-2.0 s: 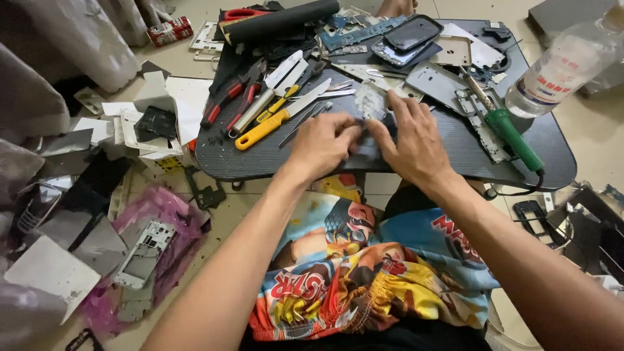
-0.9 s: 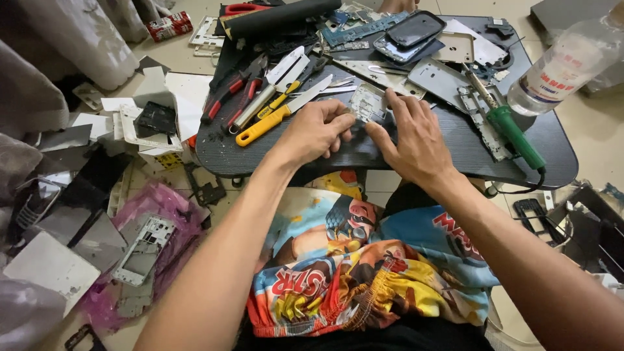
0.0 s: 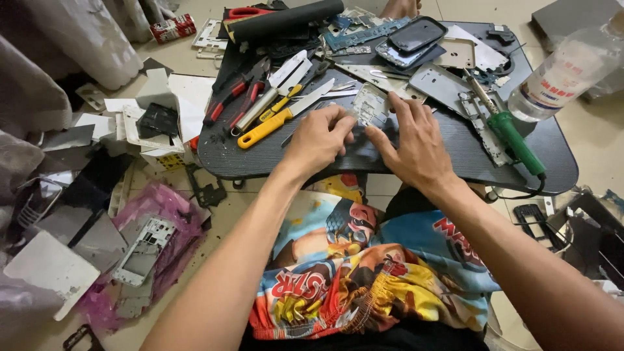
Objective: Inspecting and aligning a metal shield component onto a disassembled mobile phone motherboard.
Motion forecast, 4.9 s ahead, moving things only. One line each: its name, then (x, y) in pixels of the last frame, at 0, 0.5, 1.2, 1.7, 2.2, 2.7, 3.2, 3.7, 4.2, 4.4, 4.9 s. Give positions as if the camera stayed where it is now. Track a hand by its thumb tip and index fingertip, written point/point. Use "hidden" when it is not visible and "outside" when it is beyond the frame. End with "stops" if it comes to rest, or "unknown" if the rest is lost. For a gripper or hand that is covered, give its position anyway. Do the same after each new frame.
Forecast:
silver phone mid-frame: (372, 108) (373, 109) (371, 112) (371, 112) (385, 106) (377, 106) (376, 105) (377, 106) (376, 101) (377, 99) (374, 108)
small thin metal piece: hidden (349, 107) (348, 105) (333, 96) (347, 106) (350, 112) hidden hidden hidden hidden hidden
left hand: (354, 118)/(358, 133) (349, 108)/(355, 117) (345, 108)/(351, 114) (334, 101)/(344, 106) (345, 110)/(352, 117) (348, 114)/(349, 115) (352, 119)/(355, 124) (353, 121)/(356, 125) (351, 116)/(353, 117) (355, 114)/(355, 118) (351, 115)/(353, 122)
right hand: (367, 129)/(391, 94) (368, 132)/(390, 96) (368, 132)/(386, 98) (367, 134)/(387, 99) (380, 136)/(402, 87) (367, 138)/(397, 89) (368, 141)/(396, 89) (367, 138)/(396, 90) (368, 141)/(394, 83) (368, 140)/(401, 86) (368, 142)/(392, 95)

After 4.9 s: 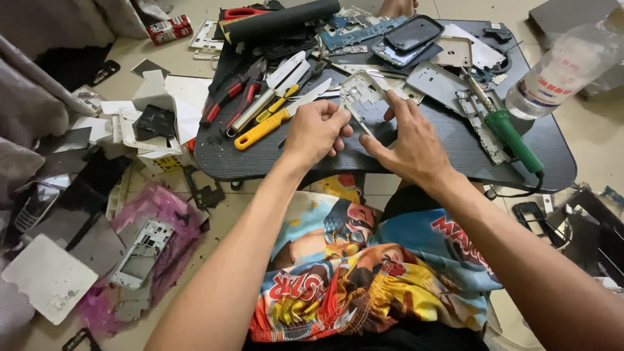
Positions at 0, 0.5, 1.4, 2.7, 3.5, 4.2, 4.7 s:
silver phone mid-frame: (370, 105) (371, 104) (370, 97) (361, 120) (368, 126) (366, 131) (368, 135)
left hand: (347, 113)/(349, 120) (343, 110)/(346, 115) (349, 123)/(349, 127) (330, 107)/(333, 104) (352, 106)/(343, 109) (347, 111)/(341, 116) (344, 109)/(340, 115)
right hand: (364, 139)/(388, 92) (363, 137)/(393, 89) (363, 136)/(393, 85) (359, 148)/(377, 102) (361, 150)/(379, 110) (359, 153)/(374, 111) (391, 137)/(377, 110)

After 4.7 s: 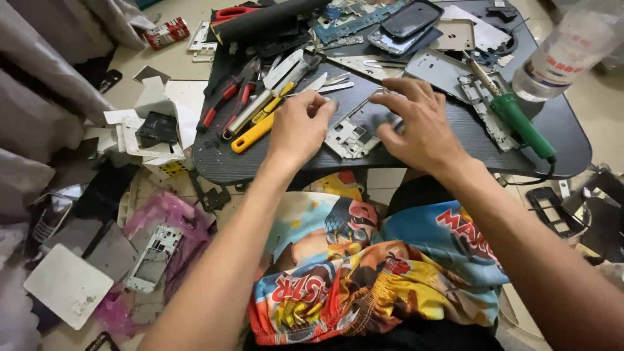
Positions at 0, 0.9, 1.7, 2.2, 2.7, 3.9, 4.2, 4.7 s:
silver phone mid-frame: (362, 128) (353, 136) (348, 161) (348, 162) (349, 159) (361, 135) stops
left hand: (334, 103)/(331, 110) (326, 115)/(327, 109) (333, 122)/(331, 129) (335, 129)/(330, 135) (334, 124)/(327, 127) (338, 104)/(339, 109) (350, 114)/(351, 113) (352, 108)/(350, 114)
right hand: (386, 128)/(369, 102) (338, 152)/(383, 124) (353, 137)/(361, 133) (355, 135)/(360, 134) (356, 132)/(360, 133) (372, 112)/(378, 110) (355, 129)/(372, 121) (359, 132)/(374, 122)

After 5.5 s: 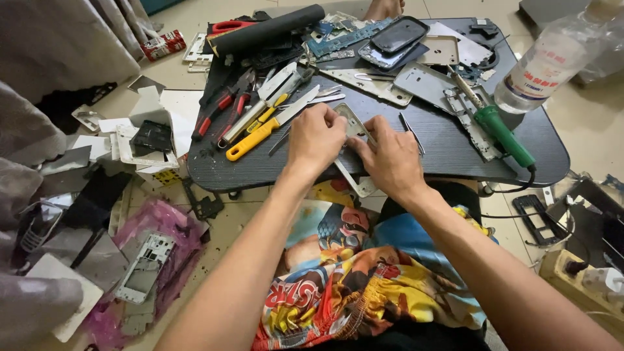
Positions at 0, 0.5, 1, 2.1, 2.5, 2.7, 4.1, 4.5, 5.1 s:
left hand: (343, 125)/(344, 131) (342, 132)/(341, 137) (345, 126)/(344, 133) (343, 131)/(342, 137) (346, 129)/(344, 135) (350, 132)/(345, 138) (330, 116)/(326, 117) (326, 114)/(325, 121) (324, 121)/(325, 128)
right hand: (354, 143)/(364, 131) (352, 143)/(363, 136) (355, 144)/(366, 133) (352, 145)/(364, 134) (352, 145)/(366, 132) (353, 144)/(365, 131) (359, 125)/(369, 145) stops

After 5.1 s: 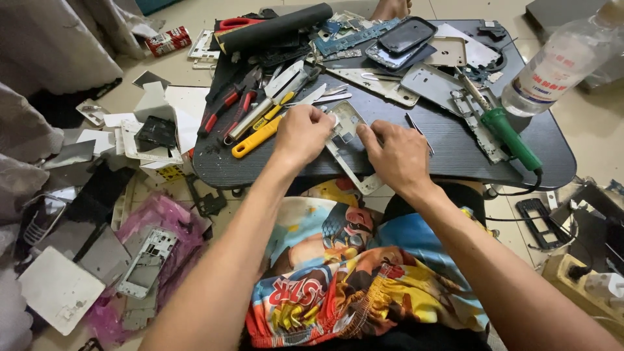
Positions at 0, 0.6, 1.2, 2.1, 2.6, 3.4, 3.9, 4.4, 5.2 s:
silver phone mid-frame: (351, 146) (352, 146) (352, 149) (353, 148) (350, 147) (351, 145) (370, 142) (361, 133) (347, 123)
small thin metal piece: (332, 120) hidden hidden hidden (333, 123) (327, 109) (330, 121) (327, 125) (345, 141)
left hand: (331, 119)/(332, 126) (338, 129)/(336, 135) (335, 129)/(332, 134) (335, 127)/(332, 133) (330, 124)/(330, 128) (327, 110)/(328, 116) (332, 123)/(329, 122) (331, 123)/(330, 124) (339, 137)/(341, 138)
right hand: (362, 127)/(371, 146) (360, 127)/(371, 146) (357, 128)/(370, 148) (359, 127)/(368, 147) (358, 129)/(369, 146) (360, 127)/(371, 143) (343, 140)/(361, 114) (369, 139)/(383, 132) (346, 165)/(355, 126)

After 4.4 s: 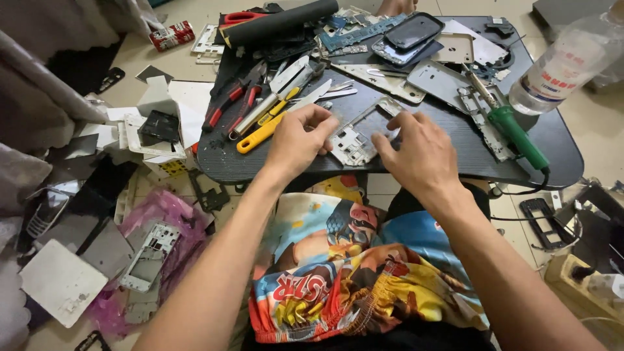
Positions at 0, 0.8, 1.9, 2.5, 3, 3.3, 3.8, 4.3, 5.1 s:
silver phone mid-frame: (369, 131) (355, 121) stops
small thin metal piece: (334, 122) (352, 138) (346, 132) hidden hidden hidden hidden hidden hidden
left hand: (339, 120)/(338, 121) (346, 134)/(348, 135) (340, 139)/(343, 139) (352, 130)/(353, 133) (351, 130)/(350, 138) (347, 139)/(345, 146) (350, 133)/(347, 140) stops
right hand: (376, 137)/(391, 129) (353, 162)/(363, 123) (354, 157)/(361, 126) stops

